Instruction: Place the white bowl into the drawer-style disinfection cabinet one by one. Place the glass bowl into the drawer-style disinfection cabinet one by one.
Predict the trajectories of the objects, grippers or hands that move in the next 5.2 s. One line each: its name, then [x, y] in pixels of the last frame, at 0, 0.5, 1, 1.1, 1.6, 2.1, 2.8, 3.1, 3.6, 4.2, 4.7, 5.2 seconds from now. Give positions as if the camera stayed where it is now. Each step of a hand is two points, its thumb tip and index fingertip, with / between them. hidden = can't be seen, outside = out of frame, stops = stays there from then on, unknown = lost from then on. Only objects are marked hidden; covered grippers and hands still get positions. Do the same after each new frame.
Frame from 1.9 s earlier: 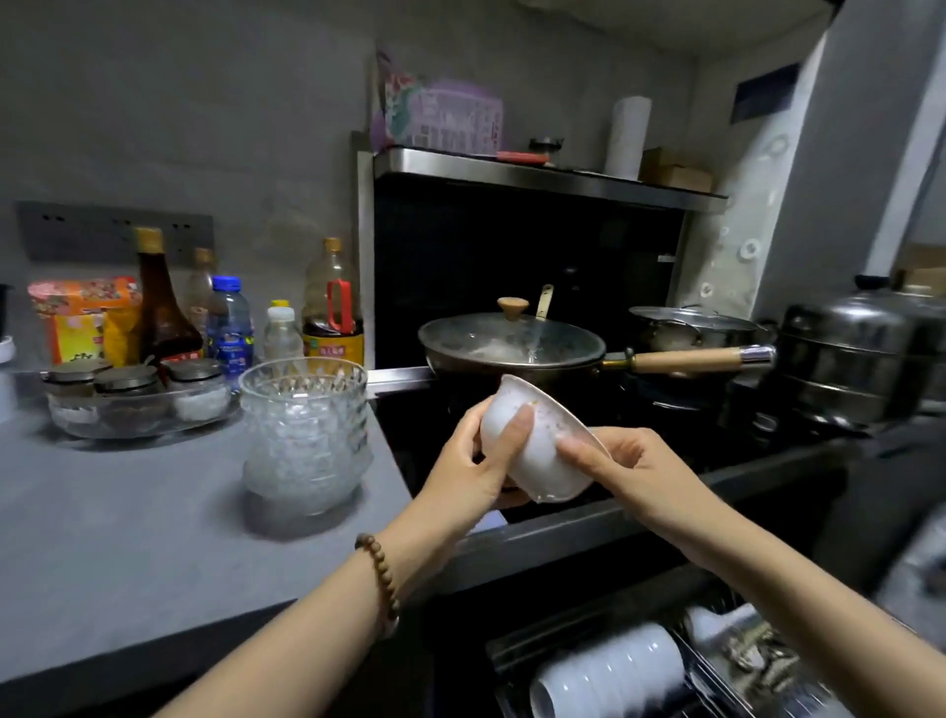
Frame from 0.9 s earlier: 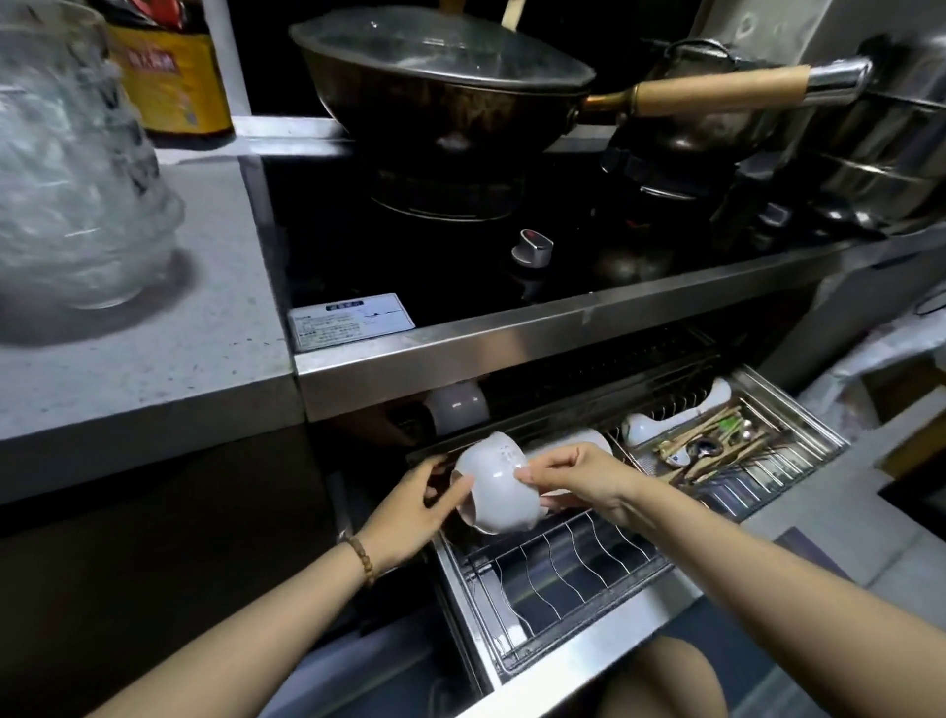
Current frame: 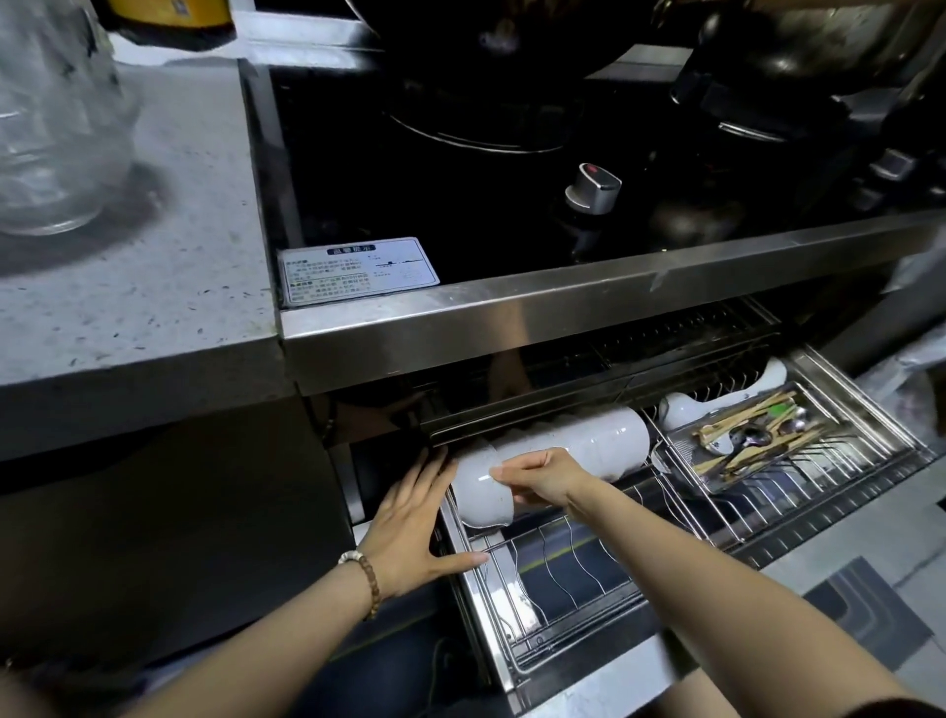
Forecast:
faceted glass bowl: outside outside outside outside outside outside outside outside outside [637, 380] [574, 525] [533, 569]
left hand: [488, 555]/[455, 450] [488, 558]/[460, 455] [494, 535]/[467, 458] [497, 520]/[482, 460] [506, 348]/[516, 200] unknown
right hand: [489, 473]/[493, 474] [495, 473]/[511, 479] [536, 468]/[538, 469] [559, 468]/[555, 463] [652, 357]/[644, 262] outside outside outside unknown

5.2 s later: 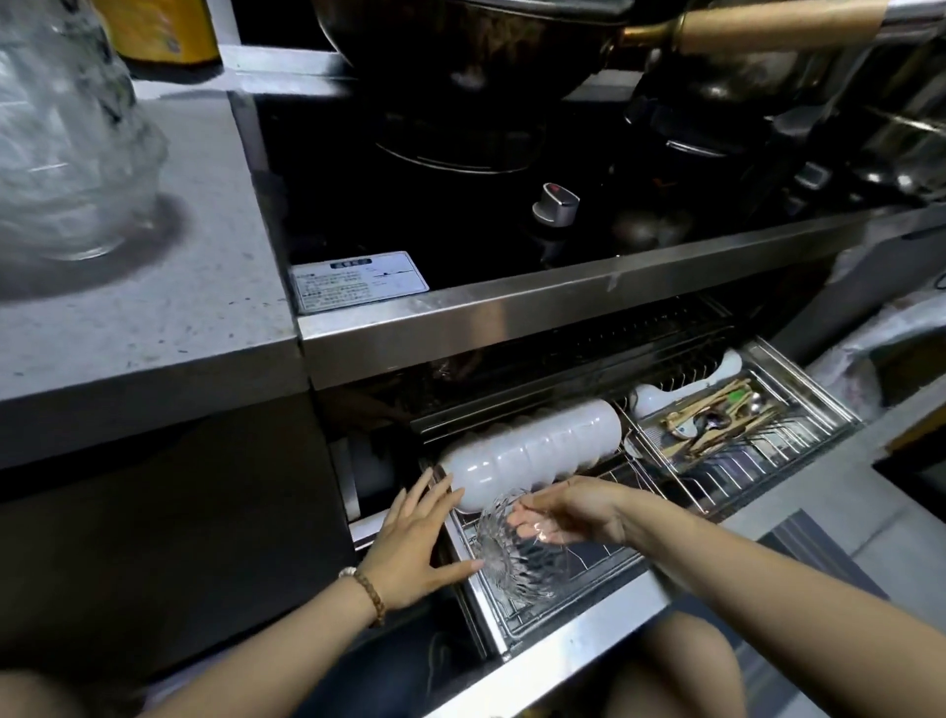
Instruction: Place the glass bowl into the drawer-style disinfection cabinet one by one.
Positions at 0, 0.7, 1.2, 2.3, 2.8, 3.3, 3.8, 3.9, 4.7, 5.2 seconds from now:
faceted glass bowl: [520, 548] [514, 563] [508, 565] hidden hidden hidden hidden hidden [515, 574] [515, 574]
faceted glass bowl: [41, 67] [41, 67] [41, 67] [41, 67] [41, 47] outside outside outside [618, 432] [583, 505]
left hand: [485, 562]/[463, 479] [487, 570]/[470, 491] [485, 563]/[466, 490] outside outside outside unknown
right hand: [520, 506]/[514, 517] [504, 523]/[495, 534] [501, 529]/[508, 533] outside outside outside unknown

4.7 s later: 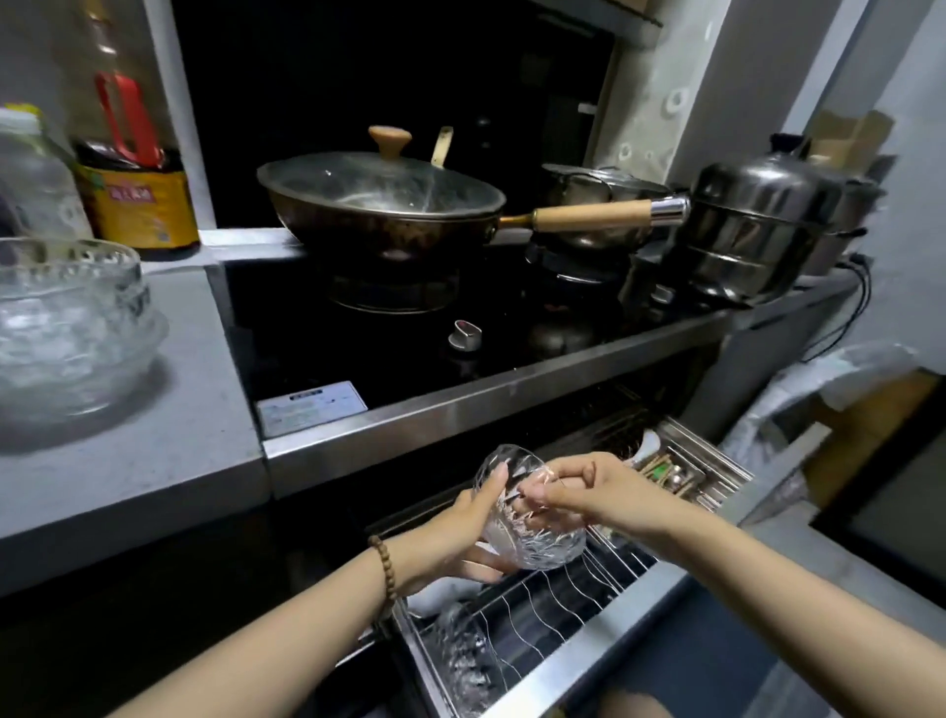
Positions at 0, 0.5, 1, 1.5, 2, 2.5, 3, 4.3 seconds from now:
faceted glass bowl: [529, 508] [522, 584] [507, 626] [491, 637] [494, 636] stops
left hand: [514, 466]/[518, 497] [476, 603]/[450, 548] [486, 644]/[449, 557] [486, 643]/[448, 557] [483, 642]/[447, 562] [477, 533]/[465, 480] [227, 312]/[233, 219] outside
right hand: [526, 494]/[513, 495] [511, 549]/[515, 559] [495, 589]/[490, 599] [482, 608]/[480, 614] [490, 603]/[488, 612] [519, 507]/[508, 485] [359, 347]/[359, 285] [40, 326]/[110, 306]

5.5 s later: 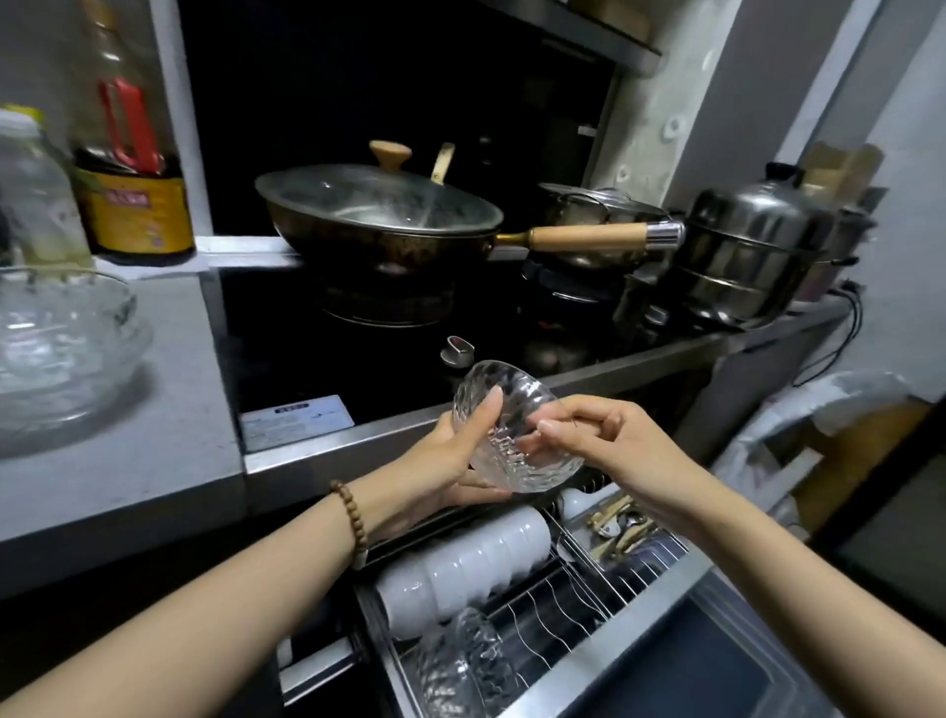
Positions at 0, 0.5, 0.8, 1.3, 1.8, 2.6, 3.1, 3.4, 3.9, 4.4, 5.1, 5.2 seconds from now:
faceted glass bowl: [516, 428] [555, 538] [539, 595] [520, 637] [507, 643] [514, 639] stops
faceted glass bowl: [52, 323] [52, 323] [52, 323] [52, 323] [52, 323] [52, 323] [52, 323] [52, 323] [52, 323] [22, 328] outside [56, 241]
left hand: [510, 392]/[508, 402] [526, 515]/[524, 531] [492, 611]/[466, 559] [492, 665]/[463, 583] [493, 663]/[464, 584] [498, 635]/[468, 576] [497, 475]/[497, 430] [325, 345]/[329, 283] outside outside outside outside
right hand: [542, 429]/[526, 424] [557, 517]/[548, 525] [529, 560]/[530, 574] [506, 599]/[507, 607] [499, 608]/[493, 615] [509, 585]/[512, 589] [560, 474]/[558, 435] [426, 385]/[435, 323] [119, 335]/[154, 274] [26, 347]/[70, 335] [57, 227]/[130, 275] [128, 235]/[184, 289]

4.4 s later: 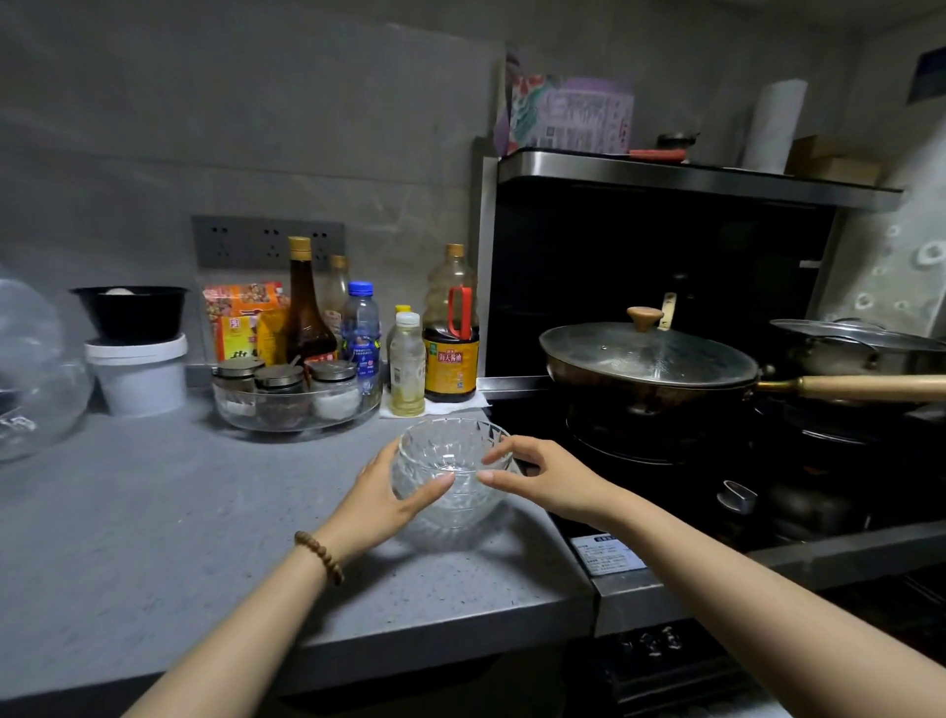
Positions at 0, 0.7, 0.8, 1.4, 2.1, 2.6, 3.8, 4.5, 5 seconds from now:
faceted glass bowl: [452, 457] [507, 416] [550, 421] [897, 588] outside outside outside stops
left hand: [457, 479]/[426, 428] [520, 434]/[462, 357] [567, 433]/[500, 356] [875, 547]/[834, 536] outside outside outside [857, 609]/[833, 550] [557, 458]/[541, 403]
right hand: [475, 475]/[479, 465] [561, 415]/[555, 435] [604, 422]/[587, 445] [925, 564]/[885, 587] outside outside outside [883, 625]/[865, 554] [635, 498]/[626, 436]

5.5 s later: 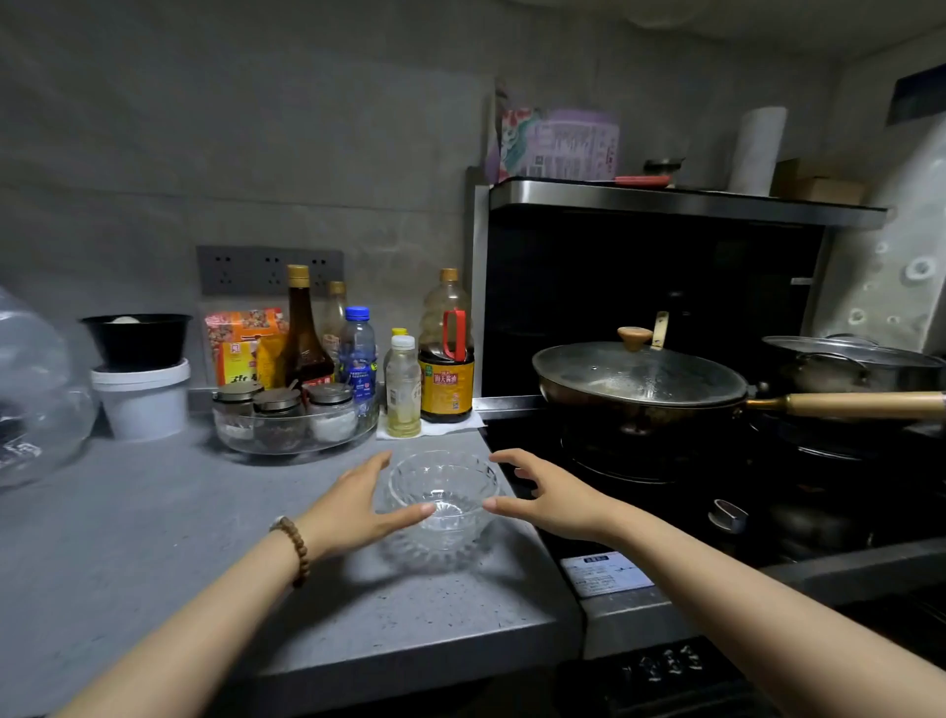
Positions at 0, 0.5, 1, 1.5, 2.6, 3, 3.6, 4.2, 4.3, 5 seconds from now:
faceted glass bowl: [442, 491] [443, 491] [473, 425] [698, 462] outside outside outside outside stops
left hand: [436, 510]/[396, 448] [443, 522]/[423, 462] [471, 445]/[434, 387] [710, 451]/[652, 401] outside outside outside outside outside [772, 540]/[731, 462]
right hand: [480, 501]/[486, 450] [457, 519]/[470, 457] [492, 451]/[497, 408] [761, 457]/[736, 476] outside outside outside outside outside [818, 574]/[798, 509]

